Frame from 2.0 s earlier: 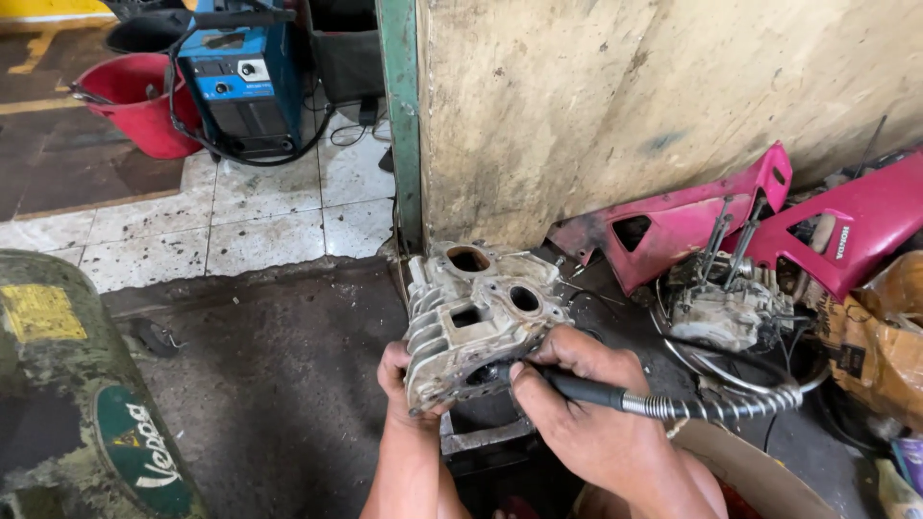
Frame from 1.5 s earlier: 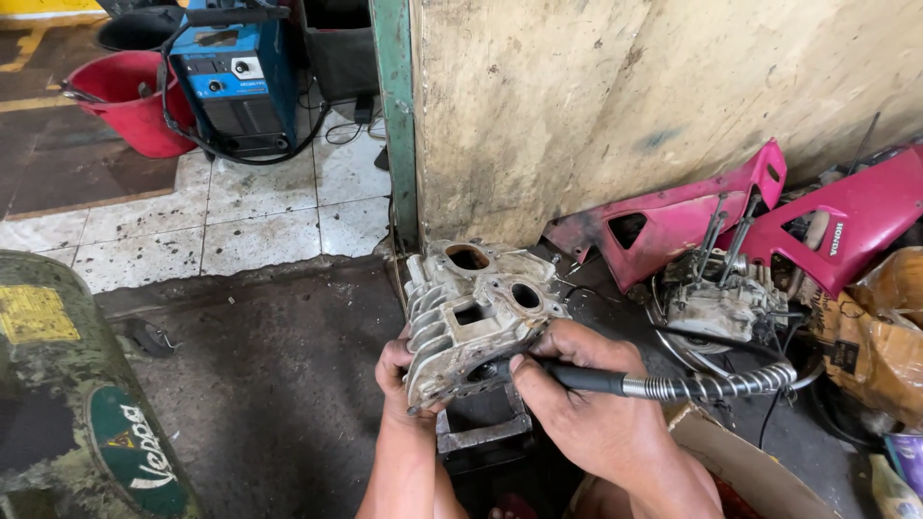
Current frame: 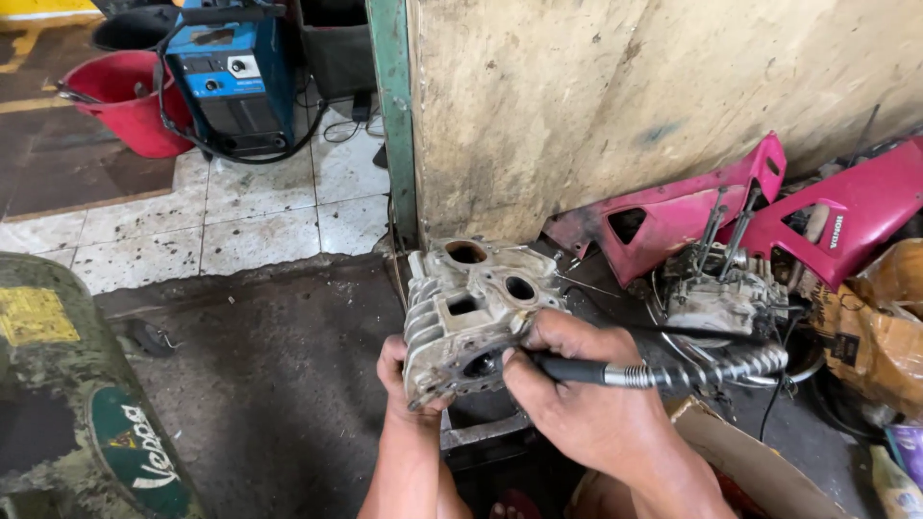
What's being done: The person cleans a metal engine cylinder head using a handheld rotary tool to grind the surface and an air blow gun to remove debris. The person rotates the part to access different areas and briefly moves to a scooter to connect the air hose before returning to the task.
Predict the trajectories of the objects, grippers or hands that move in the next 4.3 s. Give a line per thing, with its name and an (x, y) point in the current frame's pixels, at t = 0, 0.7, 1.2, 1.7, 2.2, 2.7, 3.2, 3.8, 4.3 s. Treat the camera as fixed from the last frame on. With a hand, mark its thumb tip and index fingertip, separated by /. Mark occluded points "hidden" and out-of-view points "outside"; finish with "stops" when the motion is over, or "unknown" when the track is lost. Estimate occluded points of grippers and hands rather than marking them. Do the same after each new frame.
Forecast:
metal engine cylinder head: (473, 316) (469, 318) (452, 306) (450, 303) (461, 305) (453, 309) (421, 292) (429, 297) (429, 298)
flexible-shaft rotary tool handpiece: (568, 369) (592, 373) (574, 382) (564, 391) (566, 408) (585, 391) (549, 402) (513, 379) (511, 382)
left hand: (413, 340)/(424, 365) (420, 337)/(441, 348) (424, 345)/(447, 346) (414, 333)/(446, 323) (402, 337)/(431, 331) (403, 333)/(431, 331) (376, 354)/(401, 347) (357, 360)/(386, 347) (356, 361)/(389, 344)
right hand: (513, 354)/(522, 368) (520, 351)/(532, 377) (512, 344)/(515, 362) (504, 352)/(511, 363) (512, 362)/(520, 375) (526, 357)/(536, 378) (504, 368)/(510, 352) (463, 347)/(468, 344) (469, 351)/(474, 345)

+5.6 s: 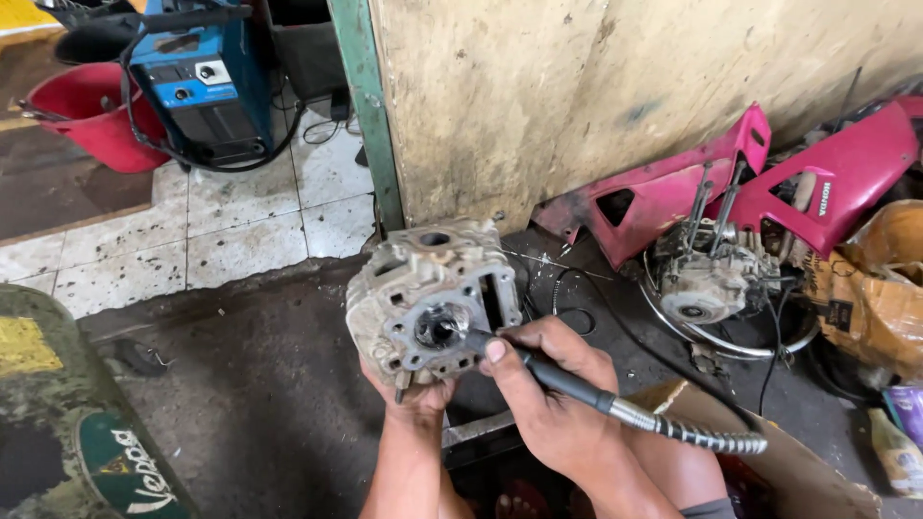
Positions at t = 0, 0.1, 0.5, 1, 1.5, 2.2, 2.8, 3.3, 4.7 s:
metal engine cylinder head: (431, 301) (428, 304) (421, 294) (436, 298) (424, 296) (416, 293) (410, 295) (402, 294) (413, 294)
flexible-shaft rotary tool handpiece: (555, 376) (558, 382) (533, 388) (502, 376) (484, 382) (467, 383) (465, 374) (451, 374) (471, 376)
left hand: (368, 357)/(406, 326) (373, 340)/(415, 304) (368, 338)/(420, 291) (372, 331)/(422, 288) (372, 334)/(416, 287) (356, 345)/(392, 307) (352, 353)/(389, 313) (348, 354)/(385, 314) (369, 340)/(408, 287)
right hand: (497, 346)/(503, 352) (496, 348)/(502, 357) (479, 355)/(491, 344) (459, 340)/(473, 330) (441, 352)/(457, 338) (428, 349)/(447, 345) (422, 346)/(438, 331) (414, 342)/(431, 334) (437, 341)/(452, 336)

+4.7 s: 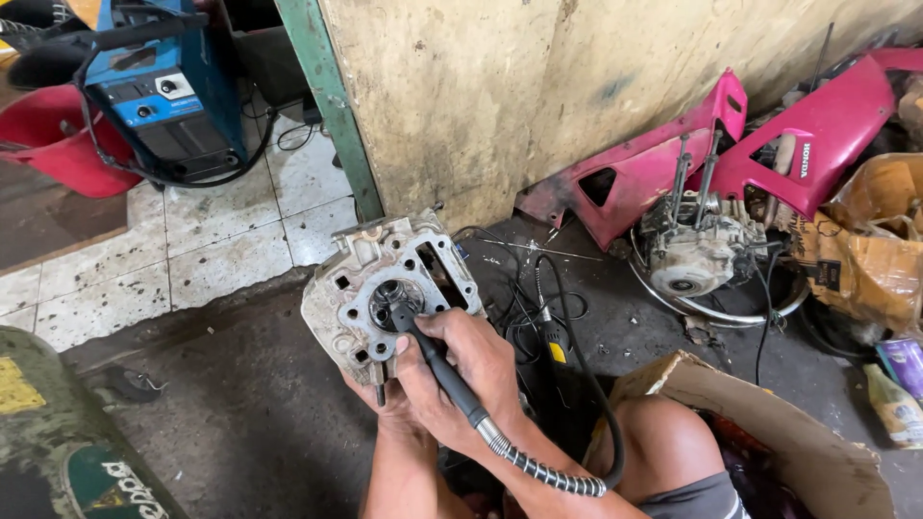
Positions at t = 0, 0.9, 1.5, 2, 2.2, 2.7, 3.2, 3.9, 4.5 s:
metal engine cylinder head: (391, 294) (402, 287) (401, 286) (400, 289) (405, 287) (418, 300) (477, 341) (464, 375) (466, 369)
flexible-shaft rotary tool handpiece: (447, 375) (452, 341) (455, 343) (471, 344) (475, 345) (591, 290) (567, 298) (520, 321) (525, 316)
left hand: (347, 345)/(386, 287) (367, 322)/(392, 302) (373, 326)/(393, 304) (361, 330)/(390, 306) (361, 333)/(395, 300) (367, 329)/(390, 316) (431, 344)/(455, 353) (419, 340)/(416, 381) (439, 353)/(423, 382)
right hand: (408, 343)/(425, 336) (425, 307)/(436, 301) (425, 309)/(436, 304) (431, 317)/(438, 312) (430, 316)/(444, 320) (557, 257)/(558, 240) (537, 263)/(542, 268) (498, 301)/(498, 299) (496, 301)/(505, 300)

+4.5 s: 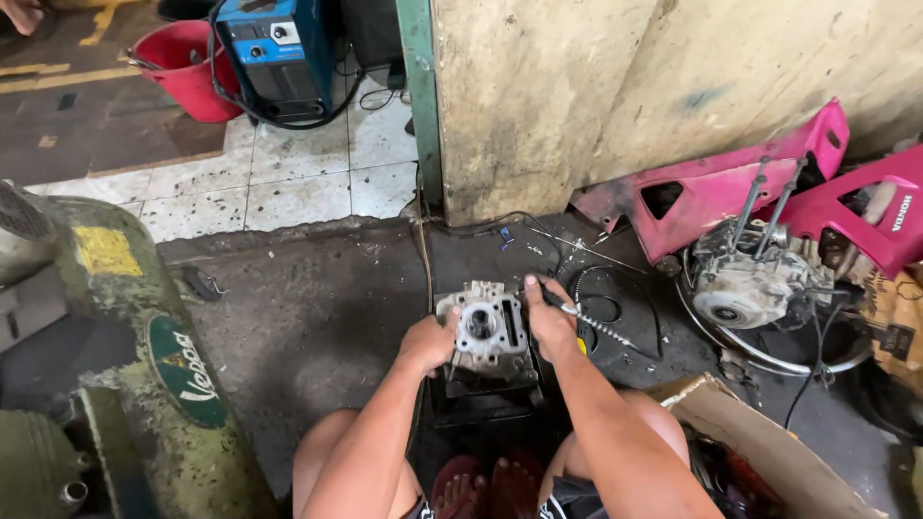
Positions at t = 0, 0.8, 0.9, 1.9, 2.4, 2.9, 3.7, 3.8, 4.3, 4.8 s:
flexible-shaft rotary tool handpiece: (551, 297) (522, 296) (508, 288) (460, 287) (456, 277) (459, 285) (461, 281) (459, 279) (402, 279) (377, 309)
left hand: (462, 306)/(443, 333) (504, 280)/(513, 295) (491, 278)/(499, 291) (444, 281)/(453, 290) (441, 271)/(453, 273) (440, 283)/(446, 293) (443, 276)/(453, 278) (442, 273)/(451, 276) (396, 276)/(408, 280) (304, 375)/(305, 359)
right hand: (526, 276)/(535, 279) (509, 288)/(503, 312) (507, 310)/(503, 331) (569, 367)/(591, 366) (568, 400)/(597, 389) (608, 377)/(606, 376) (567, 384)/(585, 382) (568, 380)/(588, 387) (437, 301)/(431, 259) (403, 324)/(400, 312)

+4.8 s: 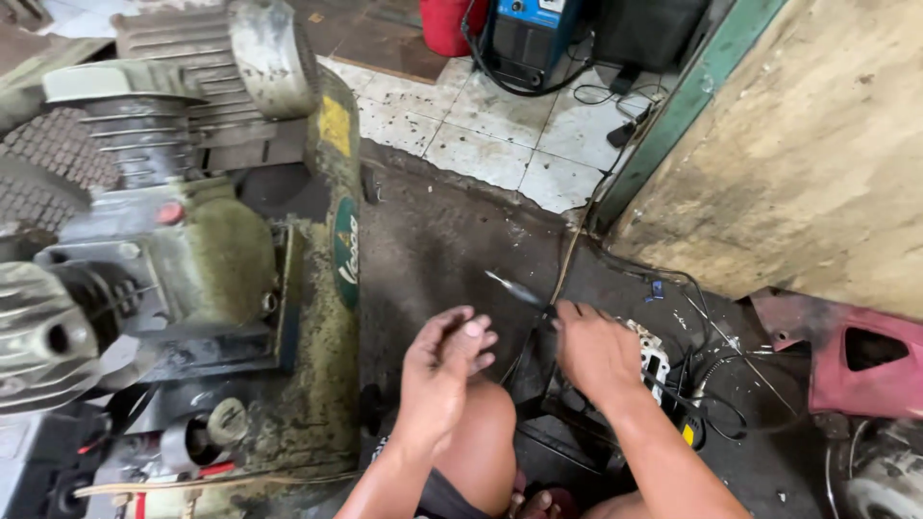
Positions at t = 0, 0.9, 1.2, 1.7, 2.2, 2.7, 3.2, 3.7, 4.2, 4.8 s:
flexible-shaft rotary tool handpiece: (539, 301) hidden hidden (509, 384) stops
left hand: (475, 328)/(474, 313) outside outside outside outside outside (162, 500)/outside (188, 462)/(168, 510) outside outside
right hand: (559, 329)/(560, 317) outside outside outside/(43, 506) outside outside outside outside outside (239, 387)/(284, 354)

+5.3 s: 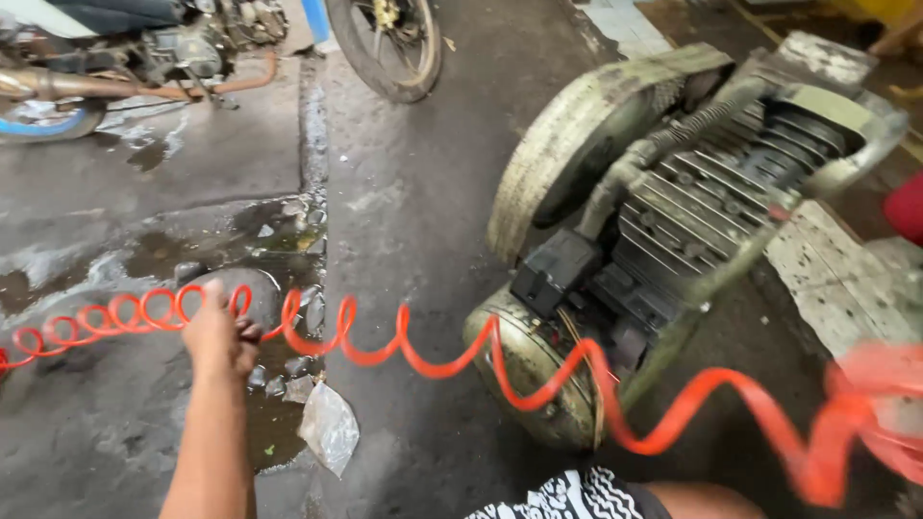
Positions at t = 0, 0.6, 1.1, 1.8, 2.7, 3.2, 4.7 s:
orange coiled air hose with blow gun: (288, 320) (293, 386) (292, 389) (305, 403) (310, 400) (309, 403) (268, 319)
left hand: (222, 293)/(231, 299) (361, 335)/(351, 328) (489, 323)/(498, 323) (517, 343)/(509, 353) (508, 345)/(502, 368) (513, 344)/(502, 360) (337, 356)/(331, 367)

